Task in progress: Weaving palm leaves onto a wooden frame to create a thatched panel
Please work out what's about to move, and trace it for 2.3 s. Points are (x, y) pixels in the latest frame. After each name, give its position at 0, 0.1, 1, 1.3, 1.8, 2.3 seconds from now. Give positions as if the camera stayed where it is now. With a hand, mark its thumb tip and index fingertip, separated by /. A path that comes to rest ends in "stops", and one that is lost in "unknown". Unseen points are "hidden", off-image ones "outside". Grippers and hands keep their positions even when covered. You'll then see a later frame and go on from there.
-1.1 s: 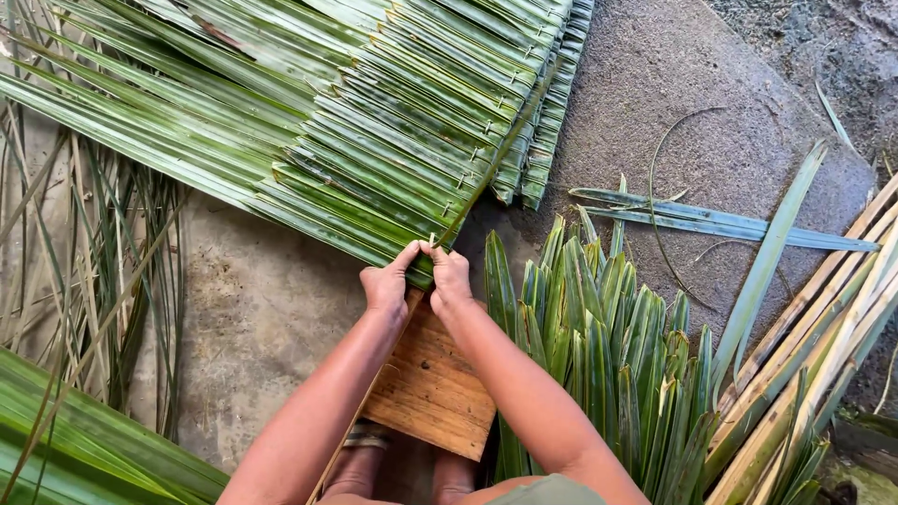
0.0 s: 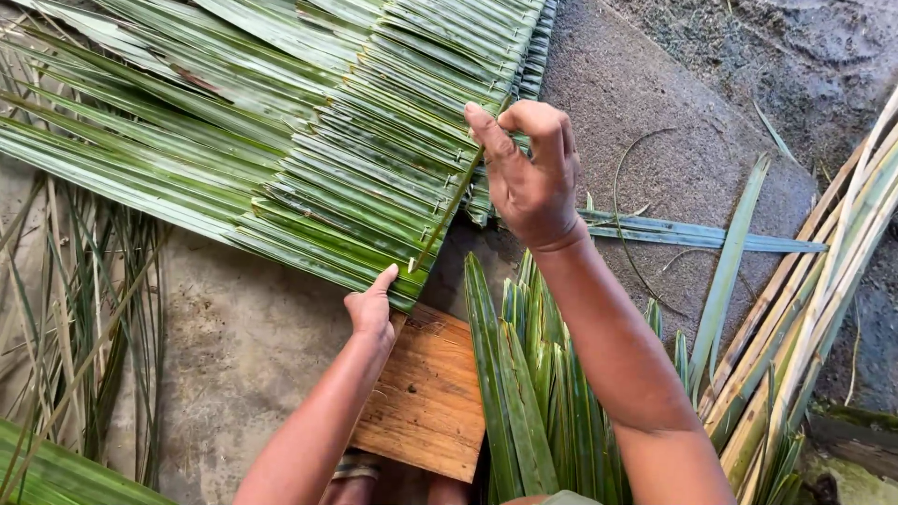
thin palm stitching strip: (449, 210) (449, 217) (397, 312) (391, 304) (402, 275) (390, 264)
right hand: (477, 128)/(464, 107) (467, 141)/(461, 115) (405, 266)/(409, 270) (405, 266)/(411, 271) (417, 265)/(415, 265) (407, 258)/(406, 256)

